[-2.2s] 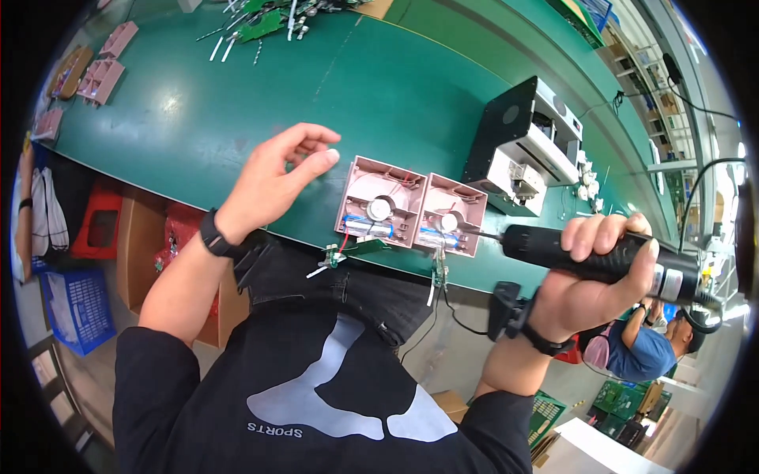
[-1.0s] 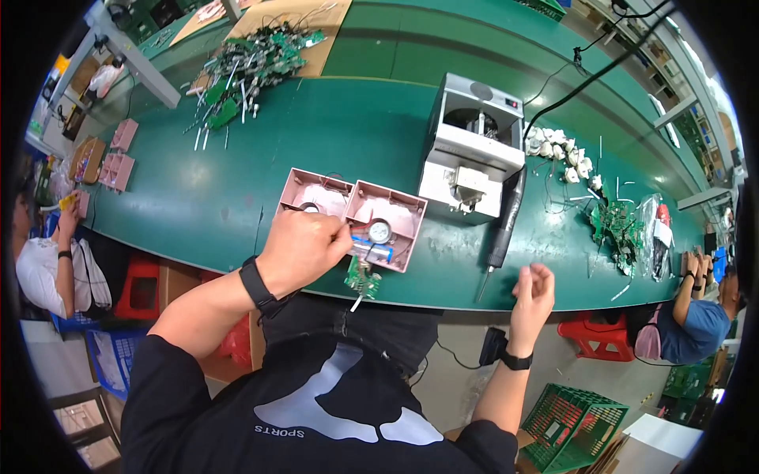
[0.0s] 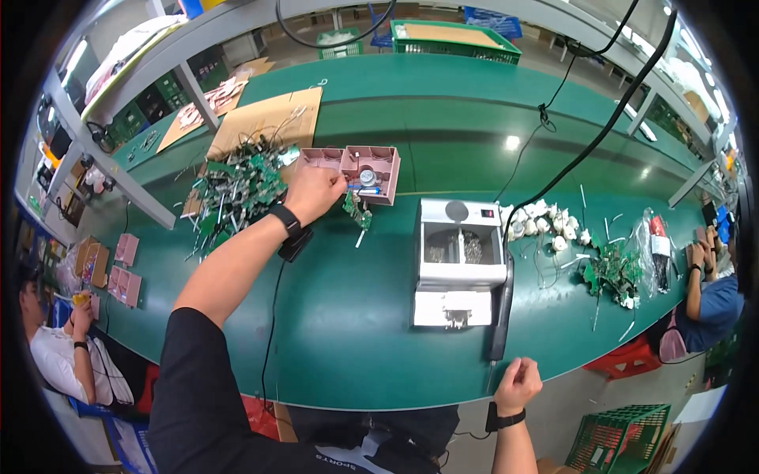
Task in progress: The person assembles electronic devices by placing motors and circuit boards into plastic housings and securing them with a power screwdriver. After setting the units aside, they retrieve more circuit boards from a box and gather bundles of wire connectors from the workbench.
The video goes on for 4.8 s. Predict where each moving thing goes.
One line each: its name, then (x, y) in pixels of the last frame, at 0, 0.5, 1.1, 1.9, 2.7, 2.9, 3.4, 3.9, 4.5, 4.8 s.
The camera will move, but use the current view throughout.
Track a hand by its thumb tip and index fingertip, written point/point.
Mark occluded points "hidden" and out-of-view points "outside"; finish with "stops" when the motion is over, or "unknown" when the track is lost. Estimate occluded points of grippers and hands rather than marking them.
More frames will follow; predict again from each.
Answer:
pair of pink plastic housings: (346, 175) (367, 152) (459, 143) stops
bunch of green circuit boards with ribbon cables: (612, 274) (612, 274) (612, 274) (612, 274) (612, 274) (612, 274) (612, 274) (606, 268) (611, 282) (643, 277)
left hand: (344, 177)/(337, 184) (371, 147)/(361, 151) (343, 256)/(340, 248) (232, 237)/(217, 227) (265, 320)/(259, 293) (367, 370)/(379, 338) (575, 319)/(563, 266) (598, 296)/(594, 229) (611, 294)/(608, 256) (638, 291)/(641, 244)
right hand: (519, 359)/(516, 365) (514, 364)/(513, 368) (520, 356)/(518, 360) (510, 342)/(510, 346) (505, 345)/(507, 351) (534, 339)/(534, 344) (635, 257)/(645, 257) (616, 255)/(617, 246) (618, 259)/(614, 252) (653, 247)/(650, 239)

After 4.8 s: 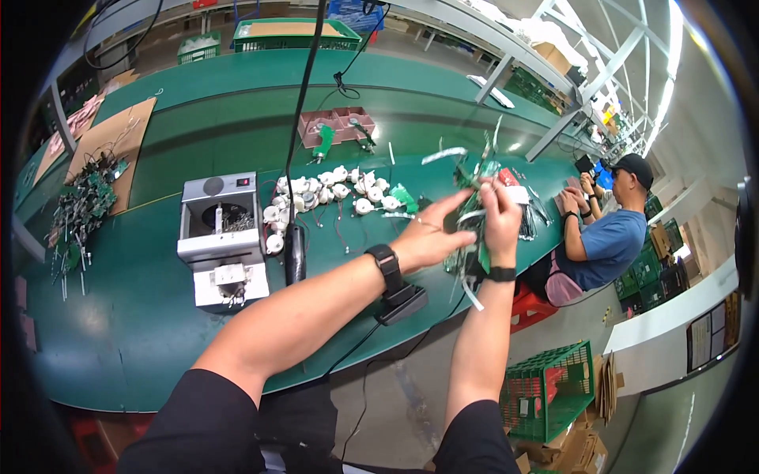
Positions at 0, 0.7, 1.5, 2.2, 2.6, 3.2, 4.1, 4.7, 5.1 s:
bunch of green circuit boards with ribbon cables: (474, 219) (64, 172) (92, 220) hidden hidden hidden hidden hidden hidden
small clump of green circuit boards: hidden (281, 408) (465, 273) (457, 254) (124, 201) hidden hidden hidden hidden
large pile of green circuit boards: (83, 213) (83, 213) (83, 213) (83, 213) (83, 213) (83, 213) (79, 215) (78, 225) (109, 215)
brown cardboard sheet: (110, 160) (110, 160) (110, 160) (110, 160) (110, 160) (110, 160) (110, 160) (126, 165) (132, 162)
left hand: (472, 236)/(466, 186) (34, 216)/(42, 135) (82, 273)/(69, 235) (114, 337)/(105, 312) (112, 348)/(99, 325) (93, 321)/(77, 304) (73, 268)/(56, 243) (59, 296)/(57, 289) (80, 222)/(78, 231)

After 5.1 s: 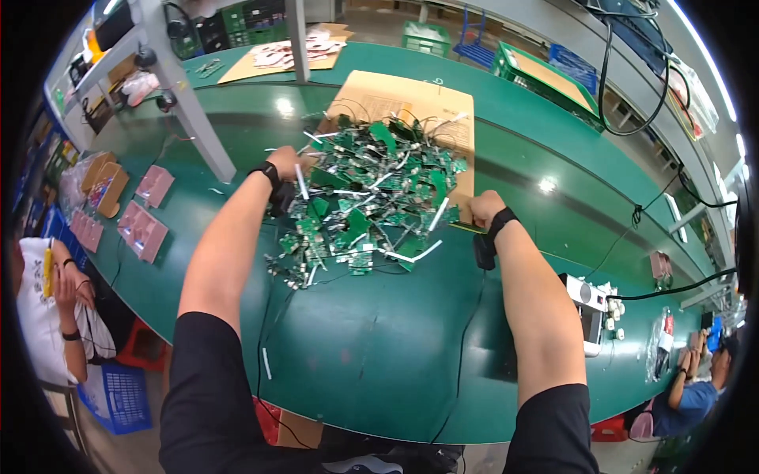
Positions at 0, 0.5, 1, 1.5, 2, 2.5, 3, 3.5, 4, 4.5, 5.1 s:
large pile of green circuit boards: (370, 190) (357, 198) (354, 205) (357, 204) (351, 200) (353, 196) (356, 197) (358, 171) (346, 178) (341, 168) (341, 168)
brown cardboard sheet: (397, 142) (381, 150) (372, 151) (375, 148) (370, 145) (362, 139) stops
left hand: (300, 165)/(288, 172) (290, 161)/(284, 173) (278, 176)/(266, 187) (275, 170)/(267, 171) (273, 179)/(272, 179) (254, 201)/(230, 193) (354, 300)/(308, 252) (362, 124)/(328, 96) (340, 128)/(314, 104) (301, 272)/(267, 236) (324, 280)/(283, 244)
right hand: (457, 199)/(463, 207) (454, 202)/(458, 207) (455, 207)/(458, 215) (450, 211)/(461, 218) (434, 207)/(444, 211) (460, 214)/(467, 225) (366, 262)/(379, 249) (365, 81)/(361, 98) (375, 144)/(385, 137) (445, 186)/(451, 177) (408, 176)/(428, 180)

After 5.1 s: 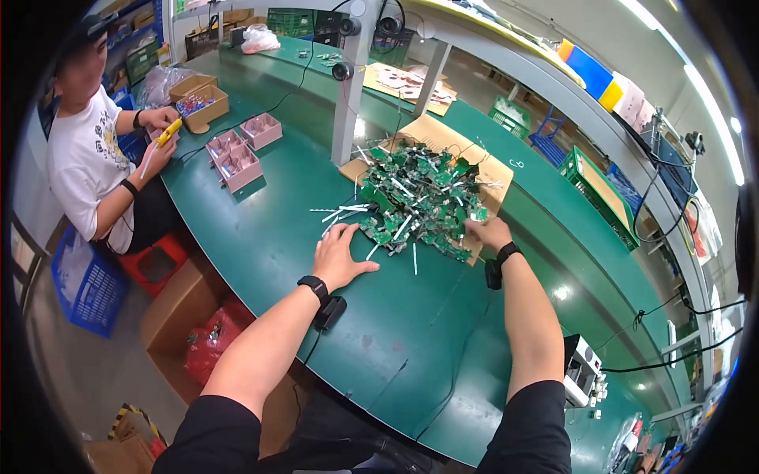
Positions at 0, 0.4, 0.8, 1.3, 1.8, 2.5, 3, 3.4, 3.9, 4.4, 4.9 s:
batch of green circuit boards: hidden hidden hidden hidden hidden hidden hidden hidden hidden (269, 332) (255, 302)
left hand: (374, 267)/(355, 226) (374, 256)/(359, 218) (381, 234)/(380, 218) (404, 138)/(397, 147) (402, 153)/(392, 143) (277, 410)/(272, 404) (272, 380)/(268, 384) (268, 348)/(253, 347) (309, 348)/(305, 348) (253, 345)/(259, 335) (229, 345)/(254, 329)
right hand: (467, 222)/(480, 233) (477, 226)/(489, 230) (460, 278)/(481, 267) (459, 259)/(486, 244) (446, 255)/(467, 230) (307, 327)/(305, 291) (276, 316)/(255, 270) (271, 315)/(257, 263) (279, 325)/(269, 265) (267, 310)/(247, 265) (242, 363)/(242, 325)

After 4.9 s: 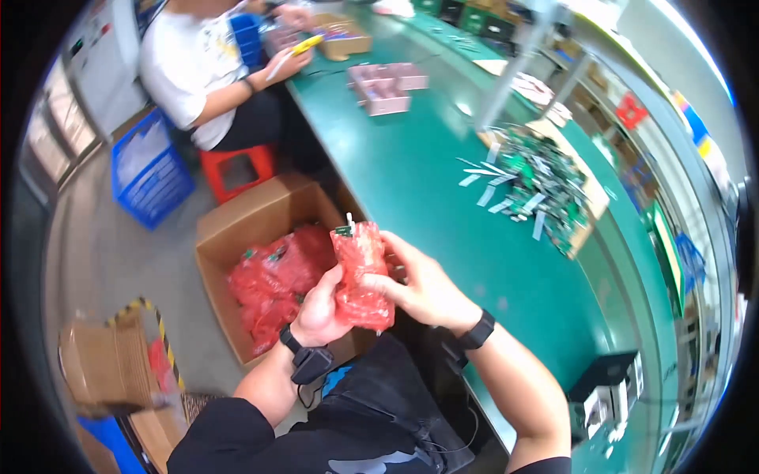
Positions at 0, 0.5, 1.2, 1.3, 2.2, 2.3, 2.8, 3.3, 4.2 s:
red bubble wrap: (362, 275) (548, 328) (543, 337) (528, 337) (553, 331) (564, 329) (596, 336) (609, 334) hidden
batch of green circuit boards: (350, 235) (538, 272) (478, 354) (510, 282) (493, 318) (505, 310) (541, 338) stops
single green circuit board: hidden hidden hidden hidden (506, 363) (488, 377) (488, 377) (440, 385) (455, 393)
left hand: (340, 257)/(372, 249) (550, 312)/(558, 311) (531, 367)/(556, 323) (531, 349)/(539, 316) (554, 303)/(559, 304) (555, 305)/(559, 307) (498, 393)/(520, 362) (428, 392)/(447, 373) (449, 395)/(462, 390)
right hand: (370, 273)/(373, 236) (571, 335)/(579, 329) (542, 349)/(540, 345) (535, 352)/(538, 349) (597, 323)/(586, 328) (608, 318)/(598, 324) (653, 329)/(644, 332) (690, 321)/(684, 315) unknown

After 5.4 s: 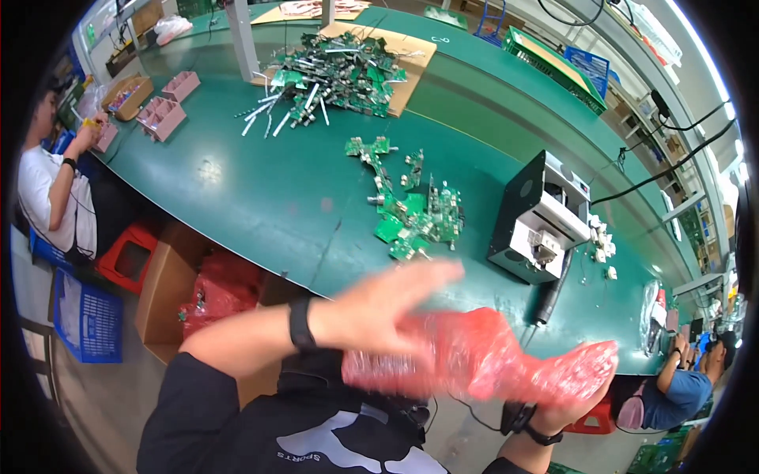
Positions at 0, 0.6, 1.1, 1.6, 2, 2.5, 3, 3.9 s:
red bubble wrap: (480, 355) (328, 331) (419, 394) (439, 399) (496, 473) hidden hidden hidden
left hand: (438, 338)/(456, 275) (334, 291)/(352, 303) (404, 397)/(448, 371) (470, 356)/(458, 384) (490, 385)/(479, 379) (455, 346)/(462, 329) (412, 312)/(418, 299) (416, 323)/(412, 318)
right hand: (602, 367)/(612, 347) (364, 378)/(376, 343) (415, 395)/(410, 374) (434, 411)/(455, 405) outside (485, 459)/(509, 450) (612, 380)/(617, 380) (660, 323)/(664, 327)

